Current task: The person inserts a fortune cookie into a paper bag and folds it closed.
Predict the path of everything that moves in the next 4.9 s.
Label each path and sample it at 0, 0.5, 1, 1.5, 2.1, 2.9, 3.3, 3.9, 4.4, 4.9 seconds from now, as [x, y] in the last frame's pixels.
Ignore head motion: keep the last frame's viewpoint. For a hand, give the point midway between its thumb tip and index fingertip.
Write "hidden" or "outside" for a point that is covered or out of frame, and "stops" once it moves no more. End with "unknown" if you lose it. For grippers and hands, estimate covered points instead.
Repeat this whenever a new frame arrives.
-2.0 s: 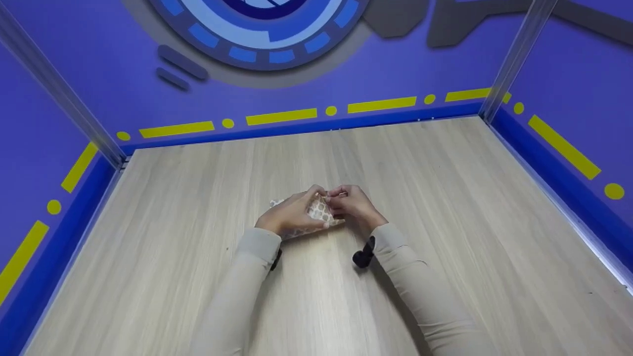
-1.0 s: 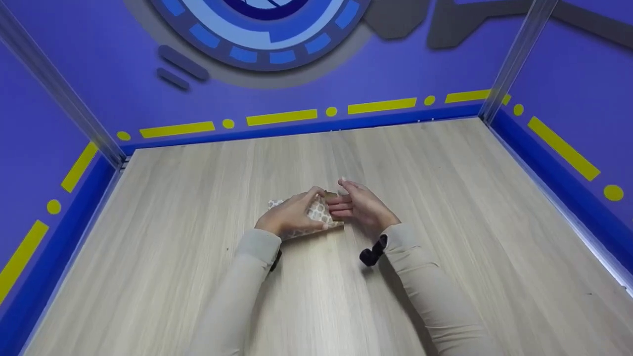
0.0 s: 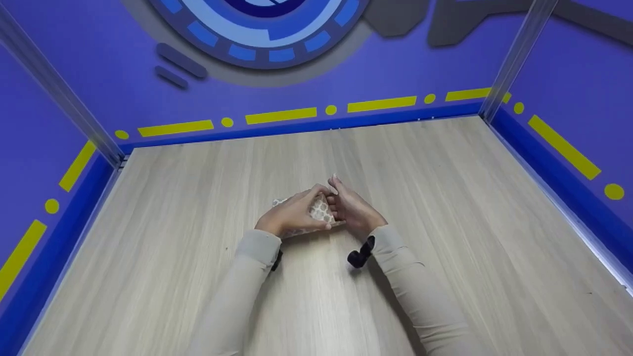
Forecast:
patterned paper bag: [310, 216] [310, 217] [309, 220] [311, 226] [323, 227] [327, 223] [327, 217] stops
left hand: [333, 214] [327, 207] [320, 205] [315, 204] [314, 211] [315, 204] [315, 193] [319, 192] stops
right hand: [334, 182] [336, 189] [346, 186] [357, 190] [349, 202] [344, 199] [345, 193] [346, 187] stops

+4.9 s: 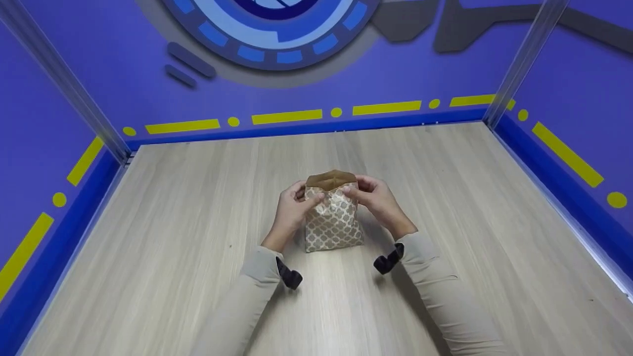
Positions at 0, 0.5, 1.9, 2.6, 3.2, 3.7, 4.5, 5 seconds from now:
patterned paper bag: [332, 215] [332, 215] [335, 222] [335, 222] [333, 225] [333, 226] [332, 229] [334, 231]
left hand: [325, 193] [324, 194] [321, 196] [321, 197] [323, 199] [319, 204] [321, 206] [324, 207]
right hand: [347, 189] [348, 191] [354, 193] [353, 194] [353, 198] [355, 203] stops

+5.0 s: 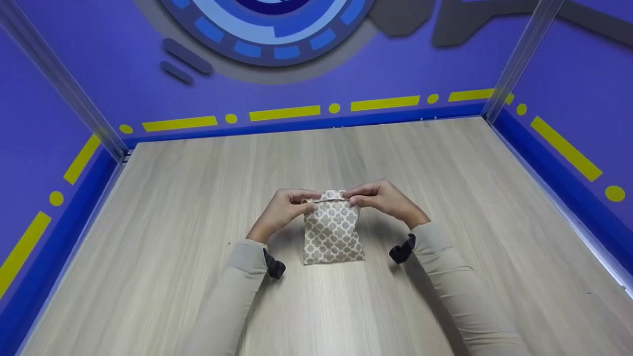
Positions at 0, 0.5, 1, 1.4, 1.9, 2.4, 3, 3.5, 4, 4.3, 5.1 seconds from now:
patterned paper bag: [332, 227] [332, 224] [333, 223] [334, 225] [332, 226] [331, 227] [330, 223] [331, 223] [334, 221] [334, 221] [334, 213]
left hand: [323, 204] [322, 197] [323, 199] [325, 198] [326, 200] [322, 201] [317, 196] [314, 196] [313, 195] [312, 193] [308, 186]
right hand: [351, 202] [351, 197] [342, 198] [337, 198] [337, 200] [342, 200] [350, 195] [354, 195] [356, 195] [358, 196] [353, 185]

